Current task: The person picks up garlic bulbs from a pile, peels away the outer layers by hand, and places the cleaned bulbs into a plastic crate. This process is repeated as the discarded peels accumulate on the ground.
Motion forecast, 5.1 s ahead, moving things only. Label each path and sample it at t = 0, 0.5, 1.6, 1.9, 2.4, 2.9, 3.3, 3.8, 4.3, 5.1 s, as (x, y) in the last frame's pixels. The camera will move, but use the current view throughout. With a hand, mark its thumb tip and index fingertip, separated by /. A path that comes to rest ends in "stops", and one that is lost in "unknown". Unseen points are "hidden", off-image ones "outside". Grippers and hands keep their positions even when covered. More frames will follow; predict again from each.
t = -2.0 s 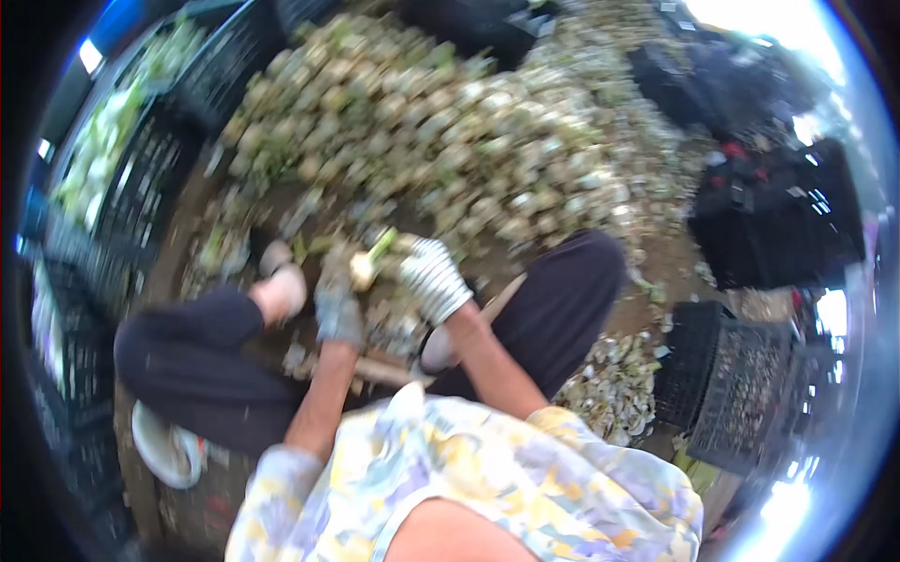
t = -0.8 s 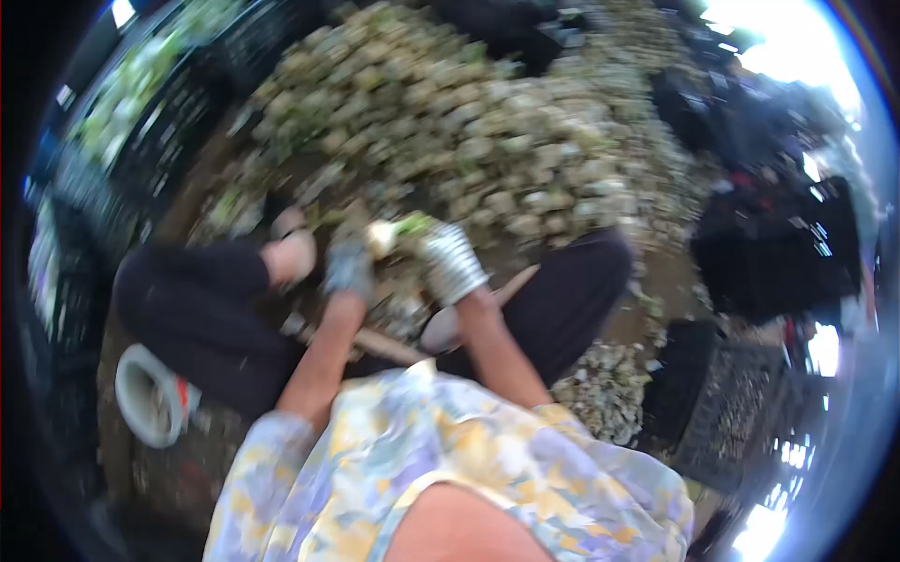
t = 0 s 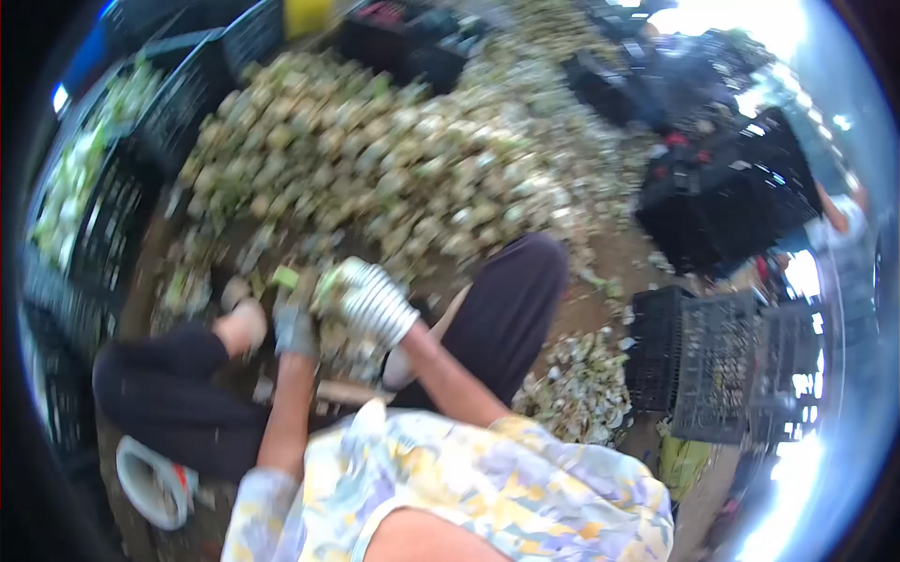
garlic bulb with green stem: (307, 285) (302, 286) (298, 300) (266, 243) hidden hidden hidden hidden hidden hidden
garlic bulb with green stem: hidden hidden hidden hidden (316, 236) (293, 279) (308, 268) (319, 275) (325, 278) (314, 293)
left hand: (311, 277)/(310, 270) (281, 272)/(292, 264) (292, 290)/(292, 283) (281, 302)/(287, 300) (285, 293)/(295, 294) (273, 280)/(285, 273) (302, 273)/(306, 264) (319, 278)/(312, 261) (307, 278)/(321, 273) (297, 284)/(321, 292)
right hand: (338, 300)/(329, 290) (334, 282)/(330, 246) (300, 306)/(291, 264) (271, 239)/(267, 236) (322, 245)/(321, 232) (292, 285)/(295, 271) (326, 277)/(322, 268) (340, 254)/(333, 258) (343, 266)/(336, 263) (343, 289)/(334, 276)

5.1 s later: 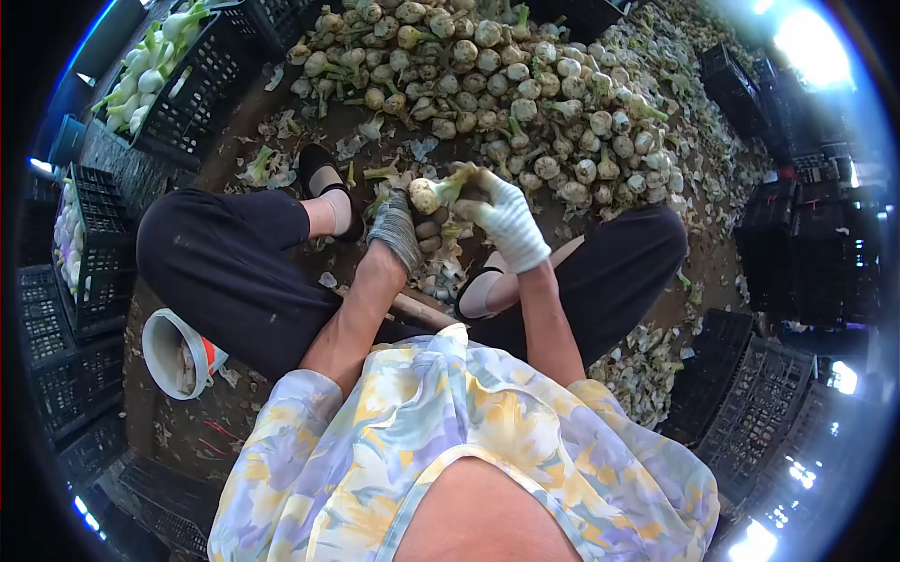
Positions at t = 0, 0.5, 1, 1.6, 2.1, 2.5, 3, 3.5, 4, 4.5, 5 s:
garlic bulb with green stem: (425, 195) (434, 206) (435, 203) (403, 184) (404, 180) (392, 189) (372, 191) (317, 16) hidden hidden hidden
garlic bulb with green stem: hidden hidden hidden hidden hidden hidden hidden hidden (476, 104) (427, 152) (428, 183)
left hand: (404, 181)/(430, 197) (412, 181)/(432, 190) (427, 195)/(425, 181) (380, 160)/(394, 161) (382, 159)/(398, 153) (363, 166)/(380, 167) (359, 176)/(369, 176) (362, 182)/(365, 178) (384, 186)/(394, 192) (385, 168)/(398, 171) (415, 167)/(420, 155)
right hand: (463, 198)/(455, 182) (465, 206)/(458, 198) (459, 199)/(452, 188) (454, 192)/(454, 149) (466, 199)/(456, 175) (422, 203)/(415, 163) (430, 240)/(425, 231) (326, 37)/(325, 33) (459, 127)/(472, 103) (428, 142)/(442, 137) (451, 163)/(445, 157)

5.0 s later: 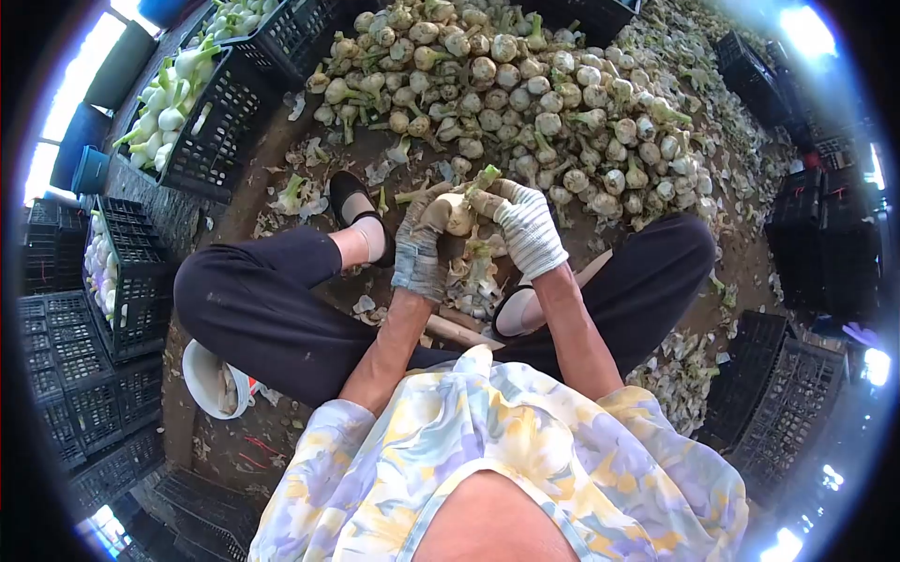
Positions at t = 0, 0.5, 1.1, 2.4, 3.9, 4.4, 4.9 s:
garlic bulb with green stem: (457, 215) (457, 224) (449, 216) (463, 227) (417, 216) (377, 147) hidden
left hand: (444, 201)/(448, 186) (434, 198)/(459, 201) (420, 200)/(439, 204) (463, 209)/(458, 200) (405, 202)/(414, 195) (398, 218)/(405, 218) (408, 223)/(416, 226)
right hand: (478, 194)/(472, 188) (486, 216)/(478, 207) (478, 227)/(472, 215) (492, 224)/(484, 209) (446, 219)/(440, 196) (381, 133)/(374, 135) (364, 125)/(359, 120)

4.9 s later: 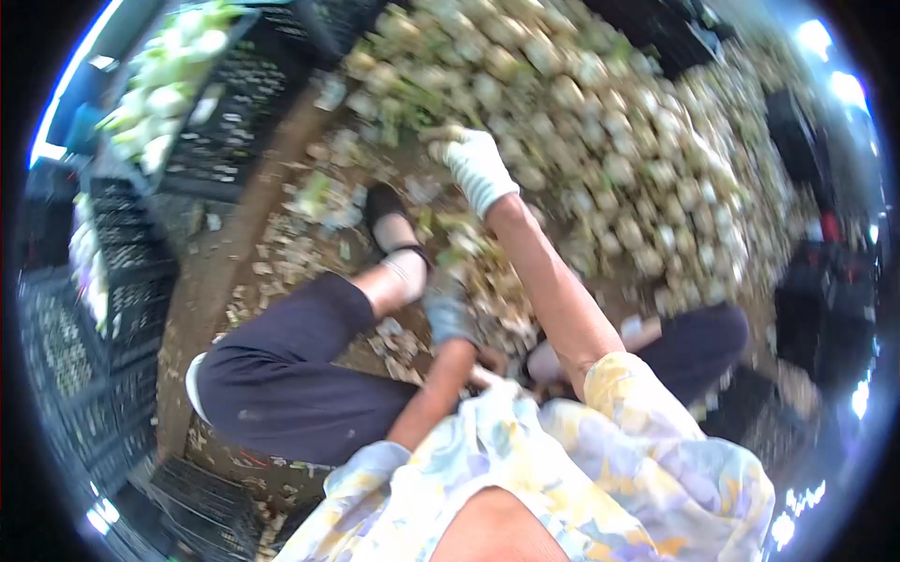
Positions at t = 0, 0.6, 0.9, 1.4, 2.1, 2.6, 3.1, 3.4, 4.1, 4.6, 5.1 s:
small garlic bulb with green stem: hidden (542, 217) (515, 283) (557, 315) (548, 308) (533, 316) (523, 306) (529, 310) (538, 301) (525, 305) (536, 310)
left hand: (460, 265)/(467, 268) (485, 271)/(484, 270) (494, 264)/(508, 254) (562, 323)/(558, 283) (536, 290)/(547, 282) (514, 287)/(533, 296) (508, 279)/(529, 305) (499, 275)/(524, 284) (536, 284)/(535, 266) (508, 286)/(534, 280) (545, 311)/(548, 306)
right hand: (434, 156)/(426, 144) (532, 222)/(532, 213) (522, 291)/(529, 262) (578, 331)/(577, 310) (578, 318)/(570, 304) (563, 325)/(557, 310) (550, 307)/(545, 296) (562, 331)/(557, 318) (566, 322)/(561, 312) (567, 278)/(564, 269) (554, 296)/(561, 268)

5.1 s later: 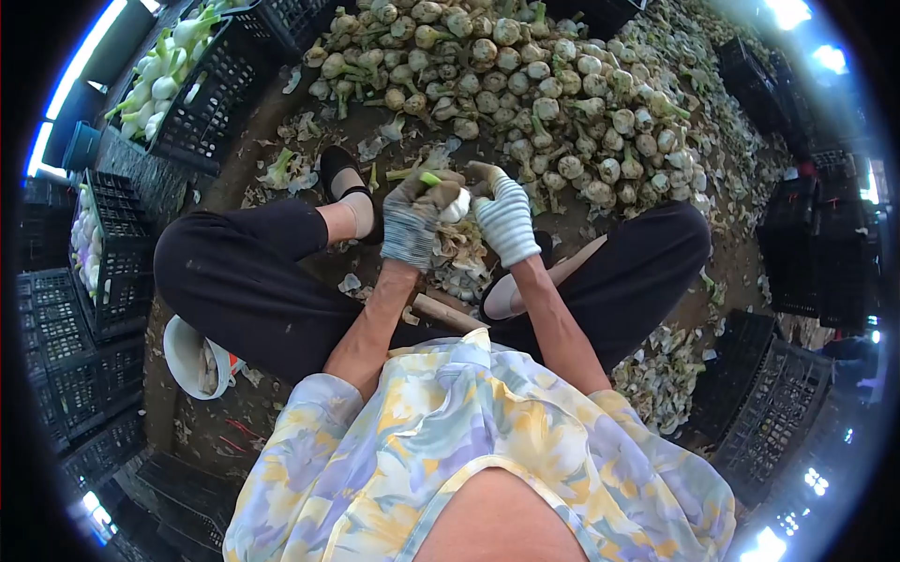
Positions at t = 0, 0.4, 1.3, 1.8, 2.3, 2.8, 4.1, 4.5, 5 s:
small garlic bulb with green stem: (453, 202) (441, 186) (441, 190) (424, 176) (422, 208) (411, 176) (332, 39) hidden hidden
left hand: (449, 186)/(452, 182) (421, 170)/(433, 165) (430, 175)/(440, 167) (396, 172)/(403, 165) (407, 190)/(410, 184) (393, 171)/(398, 166) (387, 195)/(393, 189) (400, 178)/(408, 193) (424, 180)/(423, 178)
right hand: (474, 196)/(476, 169) (480, 199)/(484, 159) (469, 184)/(470, 171) (484, 184)/(478, 170) (443, 146)/(446, 136) (432, 181)/(435, 157) (329, 67)/(333, 57) (491, 152)/(502, 148) (526, 152)/(528, 152)

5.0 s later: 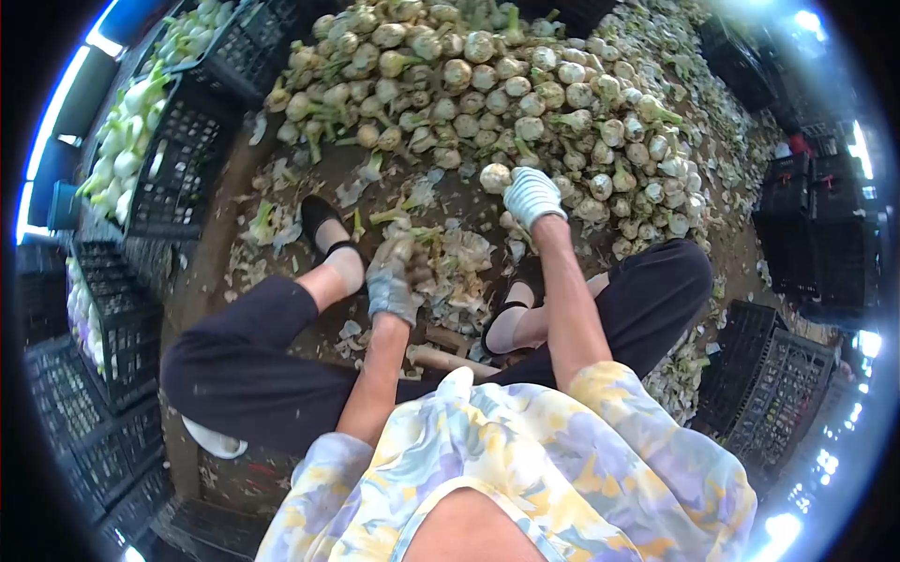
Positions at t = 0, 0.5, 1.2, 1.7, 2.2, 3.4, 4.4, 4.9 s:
large garlic bulb with green stem: (495, 178) (448, 259) (440, 261) (449, 258) (455, 259) (430, 262) (418, 255) (424, 260)
left hand: (409, 240)/(408, 234) (451, 261)/(445, 239) (410, 241)/(424, 230) (450, 271)/(424, 239) (425, 242)/(440, 243) (409, 248)/(422, 244) (401, 232)/(406, 231) (403, 243)/(407, 234)
right hand: (513, 188)/(515, 186) (473, 249)/(466, 246) (476, 269)/(460, 263) (467, 280)/(456, 253) (486, 269)/(478, 262) (459, 258)/(452, 236) (462, 262)/(460, 238) (463, 266)/(460, 250)

